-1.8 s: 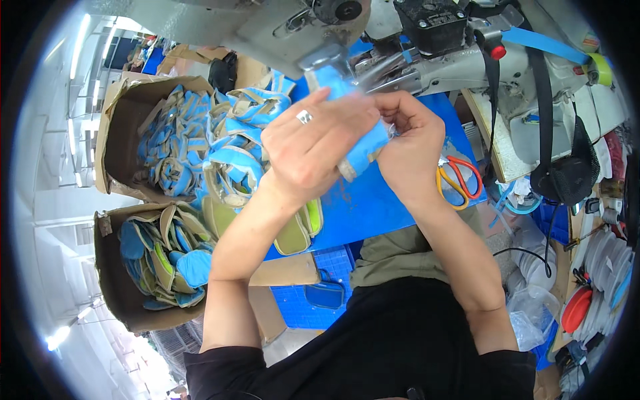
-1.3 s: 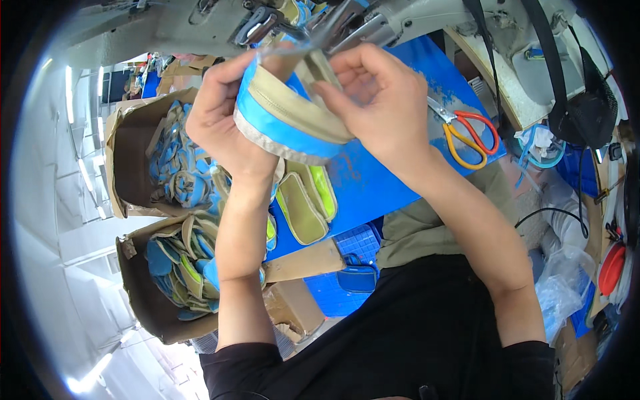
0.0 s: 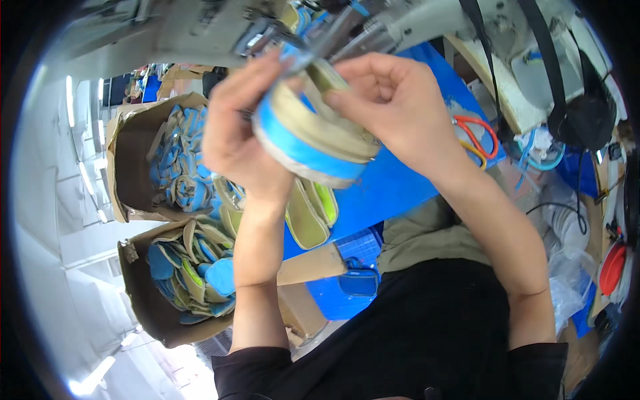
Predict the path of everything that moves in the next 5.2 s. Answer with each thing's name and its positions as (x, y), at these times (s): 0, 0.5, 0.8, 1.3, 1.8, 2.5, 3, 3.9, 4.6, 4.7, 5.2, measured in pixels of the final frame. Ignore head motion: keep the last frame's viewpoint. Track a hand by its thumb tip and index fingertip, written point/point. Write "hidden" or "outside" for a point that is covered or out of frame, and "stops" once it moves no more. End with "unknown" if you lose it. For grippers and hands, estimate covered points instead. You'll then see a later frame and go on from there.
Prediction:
blue and khaki fabric pouch: (315, 125) (320, 142) (328, 141) (326, 137) (340, 127) (309, 116) (312, 121) (335, 115) (322, 97) (319, 93) (321, 109)
left hand: (302, 78)/(273, 64) (315, 107)/(295, 91) (344, 127)/(322, 97) (320, 112)/(299, 90) (346, 117)/(336, 103) (299, 85)/(275, 70) (309, 91)/(287, 73) (324, 106)/(324, 94) (298, 94)/(290, 82) (293, 97)/(295, 89) (291, 83)/(307, 71)
right hand: (332, 100)/(333, 84) (342, 121)/(341, 103) (343, 127)/(340, 109) (342, 126)/(341, 110) (362, 128)/(354, 112) (330, 99)/(328, 81) (330, 106)/(331, 88) (348, 101)/(341, 89) (358, 82)/(350, 76) (360, 89)/(352, 85) (335, 107)/(348, 83)

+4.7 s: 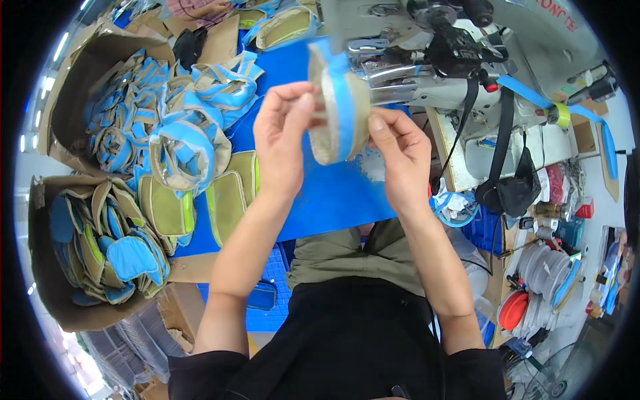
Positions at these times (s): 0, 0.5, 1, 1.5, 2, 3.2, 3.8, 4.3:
blue and khaki fabric pouch: (339, 105) (331, 118) (335, 117) (340, 130) (340, 140) (346, 151) (345, 128) (341, 109)
left hand: (317, 97)/(321, 92) (324, 85)/(335, 82) (351, 101)/(344, 83) (357, 97)/(342, 66) (364, 91)/(343, 65) (364, 131)/(359, 127) (364, 105)/(359, 100) (354, 76)/(350, 76)
right hand: (375, 119)/(363, 111) (339, 122)/(360, 109) (342, 120)/(357, 111) (351, 118)/(357, 108) (361, 119)/(357, 107) (371, 185)/(370, 163) (369, 167)/(369, 142) (361, 128)/(360, 109)

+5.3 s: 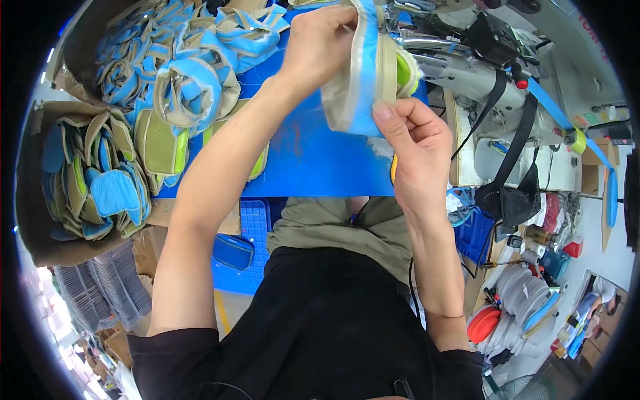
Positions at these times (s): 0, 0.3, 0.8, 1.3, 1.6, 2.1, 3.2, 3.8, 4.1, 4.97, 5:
blue and khaki fabric pouch: (368, 72) (369, 71) (367, 63) (367, 60) (363, 51) (358, 55) (365, 71) (358, 69) (356, 67) (367, 73) (366, 73)
left hand: (356, 27)/(351, 26) (366, 59)/(370, 57) (382, 63)/(384, 68) (388, 56)/(385, 58) (383, 60)/(379, 51) (358, 43)/(367, 44) (387, 62)/(382, 39) (362, 42)/(369, 44) (371, 60)/(369, 50) (388, 53)/(379, 35) (388, 53)/(379, 34)
right hand: (378, 106)/(374, 114) (397, 104)/(408, 98) (382, 102)/(391, 98) (376, 87)/(388, 83) (377, 77)/(387, 67) (371, 77)/(388, 70) (380, 79)/(384, 67) (370, 85)/(374, 69) (371, 90)/(374, 77) (379, 103)/(380, 91) (379, 102)/(380, 90)

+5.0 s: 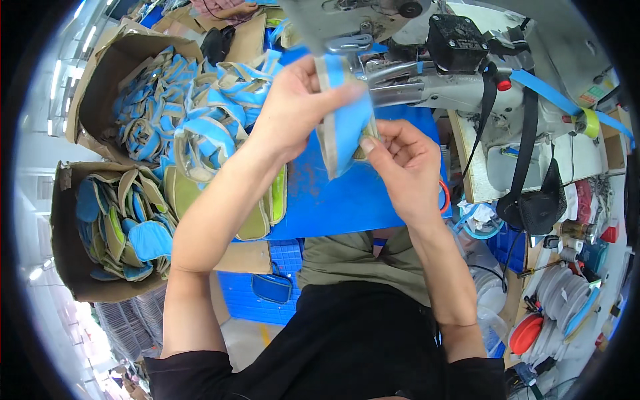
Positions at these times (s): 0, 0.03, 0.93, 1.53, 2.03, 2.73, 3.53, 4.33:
blue and khaki fabric pouch: (347, 116) (346, 116) (346, 113) (340, 123) (347, 118) (342, 112) (344, 109) (336, 103)
left hand: (361, 91)/(351, 72) (361, 91)/(351, 71) (357, 102)/(345, 83) (339, 102)/(348, 99) (358, 103)/(358, 94) (336, 95)/(351, 96) (348, 100)/(349, 85) (349, 102)/(340, 77)
right hand: (364, 143)/(363, 130) (364, 143)/(364, 130) (368, 130)/(365, 117) (362, 137)/(365, 118) (368, 133)/(369, 117) (364, 124)/(367, 102) (367, 114)/(369, 98) (345, 123)/(358, 112)

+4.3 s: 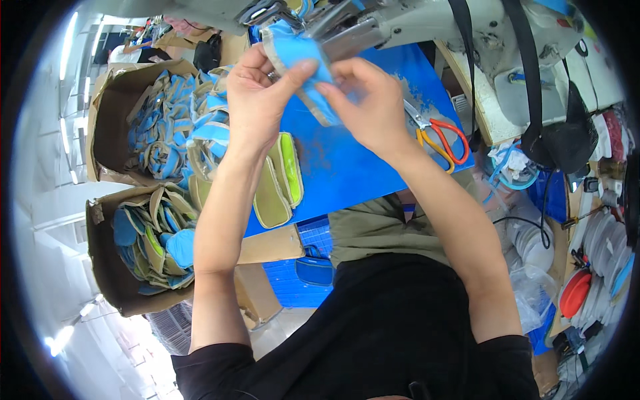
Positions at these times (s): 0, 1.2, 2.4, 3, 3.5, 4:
blue and khaki fabric pouch: (303, 72) (322, 105) (327, 96) (318, 106) (311, 80) (328, 66)
left hand: (311, 67)/(297, 46) (322, 50)/(306, 32) (300, 43)/(304, 35) (289, 29)/(301, 26) (280, 30)/(294, 26) (300, 32)/(318, 35)
right hand: (321, 89)/(330, 74) (340, 104)/(341, 89) (322, 78)/(322, 70) (333, 77)/(328, 72) (347, 76)/(343, 72) (531, 42)/(523, 24)

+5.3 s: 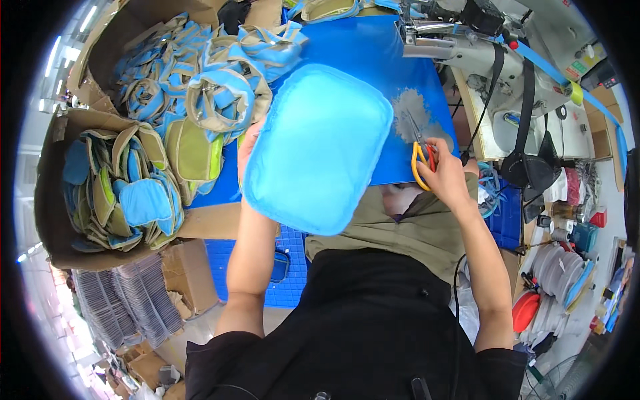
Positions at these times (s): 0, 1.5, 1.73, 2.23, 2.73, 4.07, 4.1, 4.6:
blue and khaki fabric pouch: (317, 150) (389, 160) (375, 146) (374, 163) (379, 182) (358, 183) stops
scissors with red and yellow handles: (421, 148) hidden (426, 136) (426, 136) (426, 136) (403, 167) (401, 166) (385, 166)
left hand: (257, 128)/(275, 114) (355, 122)/(349, 114) (364, 153)/(360, 150) (372, 156)/(360, 146) (364, 161)/(374, 150) (349, 159)/(356, 152) (349, 159)/(356, 153) (337, 162)/(349, 156)
right hand: (419, 165)/(430, 143) (430, 139)/(425, 150) (362, 201)/(372, 163) (384, 178)/(391, 158) (393, 163)/(395, 147) (379, 186)/(390, 164) (378, 184)/(389, 160) (363, 184)/(373, 157)

